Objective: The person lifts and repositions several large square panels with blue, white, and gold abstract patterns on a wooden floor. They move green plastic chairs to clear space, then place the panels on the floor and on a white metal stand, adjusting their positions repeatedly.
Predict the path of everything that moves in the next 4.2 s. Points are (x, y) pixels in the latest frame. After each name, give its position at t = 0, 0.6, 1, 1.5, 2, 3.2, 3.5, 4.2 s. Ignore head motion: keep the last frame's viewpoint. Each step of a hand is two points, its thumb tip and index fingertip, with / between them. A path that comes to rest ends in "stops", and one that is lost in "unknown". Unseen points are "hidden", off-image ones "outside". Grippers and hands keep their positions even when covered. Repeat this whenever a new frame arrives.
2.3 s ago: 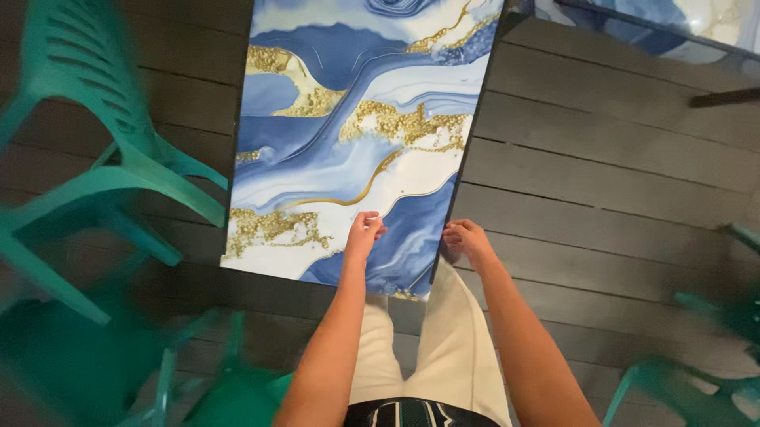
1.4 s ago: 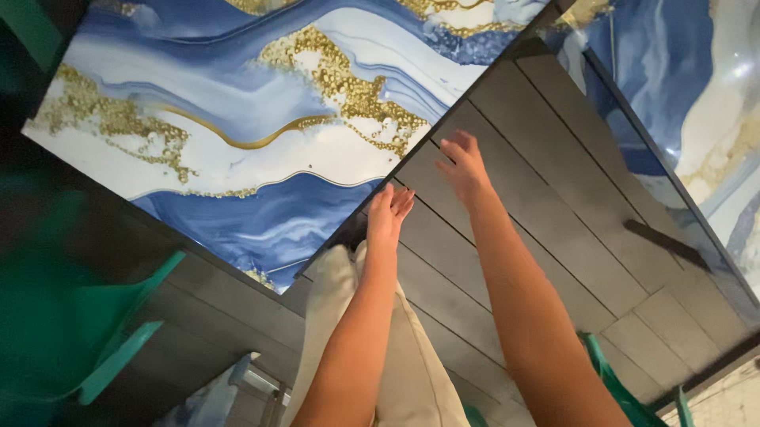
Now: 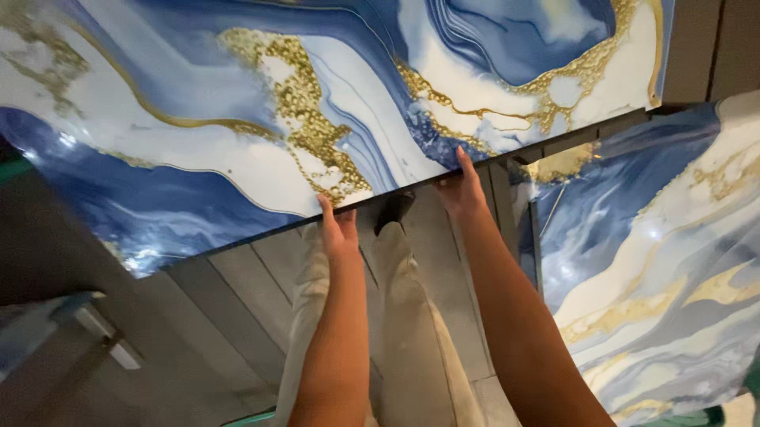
blue, white and gold marble-patterned table: (327, 71) (332, 134) (263, 174) (197, 183) (194, 198) (161, 242) (194, 239) (155, 261)
left hand: (318, 201)/(329, 189) (314, 191)/(324, 186) (277, 198)/(289, 188) (286, 208)/(293, 195) (291, 221)/(300, 210) (235, 256)/(249, 241) (232, 259)/(245, 243) (206, 271)/(222, 253)
right hand: (460, 150)/(446, 147) (459, 150)/(440, 143) (428, 148)/(410, 142) (435, 145)/(418, 138) (429, 158)/(413, 156) (365, 212)/(362, 200) (360, 211)/(362, 199) (379, 225)/(367, 209)

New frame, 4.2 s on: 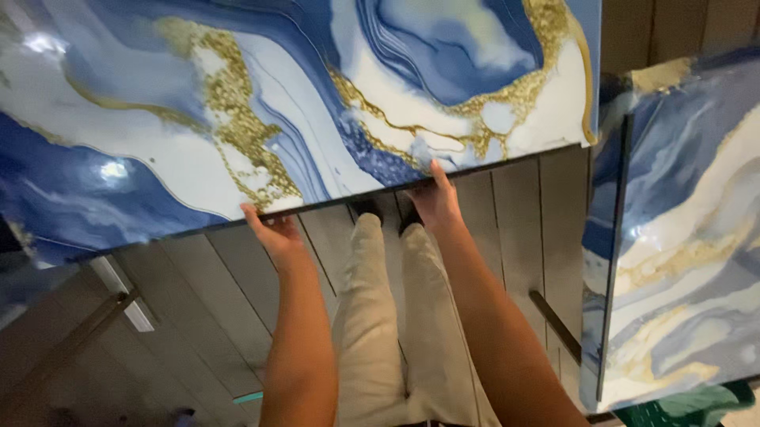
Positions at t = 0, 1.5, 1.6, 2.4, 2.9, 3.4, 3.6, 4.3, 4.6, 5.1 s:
blue, white and gold marble-patterned table: (285, 71) (288, 103) (288, 107) (307, 114) (293, 101) (283, 100) (303, 103) (325, 129) stops
left hand: (244, 212)/(257, 200) (363, 185)/(366, 181) (379, 181)/(370, 182) (382, 187)/(384, 183) (388, 189)/(391, 183) (385, 190)/(384, 192) (364, 197)/(367, 180) (356, 197)/(362, 183) (357, 195)/(360, 176) (371, 200)/(372, 184)
right hand: (435, 165)/(417, 154) (521, 151)/(503, 143) (522, 148)/(505, 144) (524, 163)/(512, 152) (520, 169)/(501, 165) (533, 118)/(528, 111) (523, 98)/(524, 90) (514, 86)/(515, 81) (515, 90)/(523, 75) (521, 79)/(523, 69)

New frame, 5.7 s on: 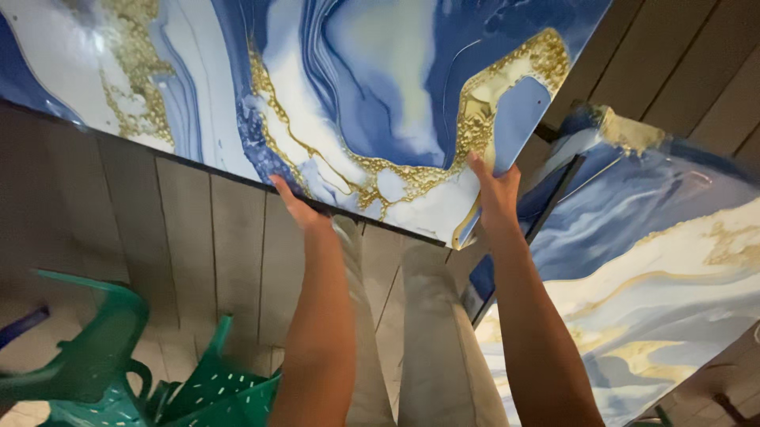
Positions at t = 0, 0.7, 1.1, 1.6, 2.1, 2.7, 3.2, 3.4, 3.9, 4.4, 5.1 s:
blue, white and gold marble-patterned table: (261, 59) outside (272, 20) (281, 23) (284, 50) (286, 38) (274, 51) (269, 62) (276, 111) (276, 127) (277, 117)
left hand: (271, 181)/(292, 167) (256, 145)/(278, 140) (233, 143)/(259, 122) (267, 167)/(286, 143) (274, 173)/(296, 167) (275, 179)/(295, 173) (255, 184)/(276, 180) (259, 188)/(276, 181) (284, 213)/(298, 205) (274, 223)/(291, 212) (265, 234)/(283, 224)
right hand: (472, 157)/(481, 150) (489, 150)/(487, 149) (496, 153)/(501, 148) (525, 134)/(526, 124) (504, 160)/(510, 152) (496, 185)/(500, 179) (476, 193)/(485, 183) (482, 185)/(495, 176) (497, 187)/(509, 174) (487, 209)/(487, 207) (461, 241)/(466, 237)

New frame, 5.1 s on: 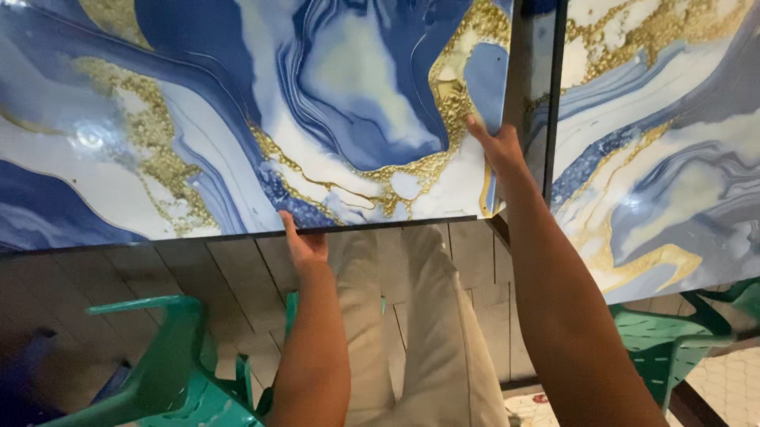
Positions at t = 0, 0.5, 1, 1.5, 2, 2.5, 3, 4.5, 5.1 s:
blue, white and gold marble-patterned table: (232, 83) (248, 98) (251, 109) (261, 113) (251, 106) (245, 114) (266, 123) (234, 97) (234, 97)
left hand: (281, 213)/(296, 203) (290, 221)/(304, 208) (289, 224)/(303, 214) (319, 225)/(336, 226) (352, 221)/(358, 227) (353, 206)/(354, 202) (355, 209)/(349, 210) (356, 223)/(357, 226) (230, 249)/(238, 247)
right hand: (470, 120)/(475, 120) (479, 104)/(481, 97) (468, 122)/(475, 115) (478, 185)/(514, 161) (450, 206)/(438, 206) (459, 187)/(439, 176) (460, 191)/(450, 181) (436, 216)/(433, 211) (322, 240)/(329, 232)

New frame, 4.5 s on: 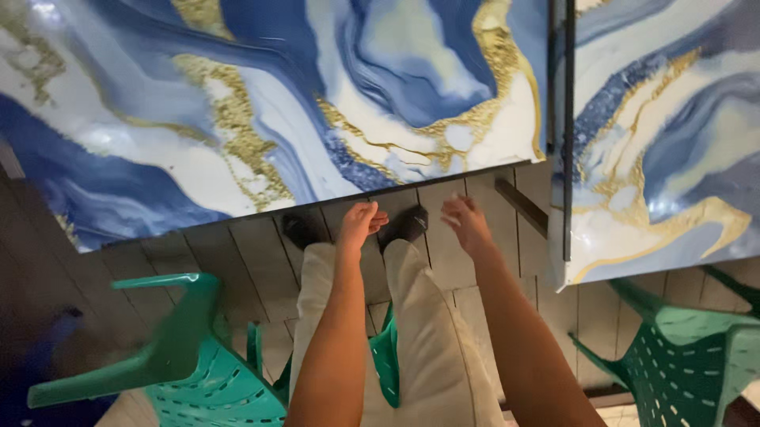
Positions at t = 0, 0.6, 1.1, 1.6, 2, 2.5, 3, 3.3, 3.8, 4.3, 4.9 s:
blue, white and gold marble-patterned table: (285, 77) (285, 77) (285, 77) (285, 77) (285, 77) (285, 77) (285, 77) (285, 77) (285, 77) (285, 77) (230, 133)
left hand: (375, 203)/(377, 209) (255, 226)/(262, 226) (196, 241)/(205, 239) (144, 228)/(156, 221) (116, 205)/(127, 200) (108, 166)/(120, 162) (58, 143)/(75, 143) (57, 162)/(72, 159) (77, 191)/(91, 188) (82, 127)/(86, 108) (78, 106)/(70, 81)
right hand: (456, 197)/(453, 196) (342, 218)/(349, 214) (260, 210)/(274, 202) (165, 161)/(173, 157) (109, 106)/(124, 105) (160, 103)/(168, 100) (185, 186)/(196, 177) (177, 221)/(187, 211) (157, 261)/(165, 252) (144, 215)/(142, 213) (171, 233)/(181, 228)

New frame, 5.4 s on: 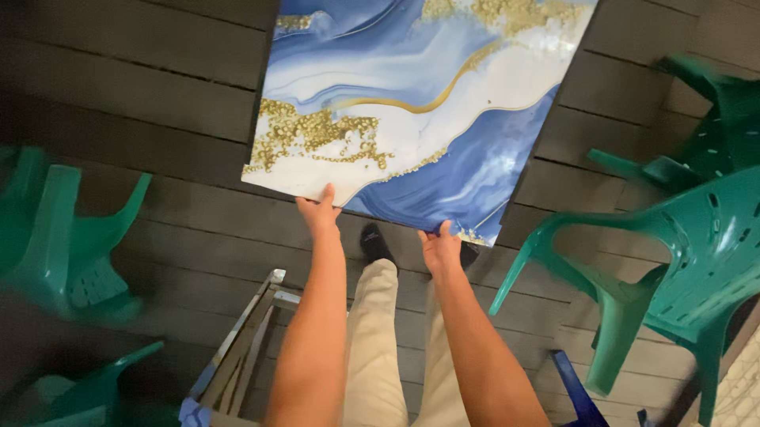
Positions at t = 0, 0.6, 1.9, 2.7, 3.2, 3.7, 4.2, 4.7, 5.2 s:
blue, white and gold marble-patterned table: (416, 71) (408, 81) (431, 61) (426, 67) outside stops
left hand: (331, 187)/(308, 184) (334, 189)/(315, 186) (339, 200)/(324, 193) (341, 179)/(340, 181) (368, 198)/(350, 197) (371, 199)/(373, 194) (346, 250)/(348, 244) (329, 308)/(327, 302) (315, 403)/(313, 395)
right hand: (449, 219)/(440, 213) (450, 220)/(453, 213) (454, 233)/(462, 224) (464, 214)/(453, 209) (437, 223)/(437, 222) (450, 178)/(453, 190) (390, 179)/(390, 173) (367, 230)/(367, 224) (304, 334)/(303, 325)

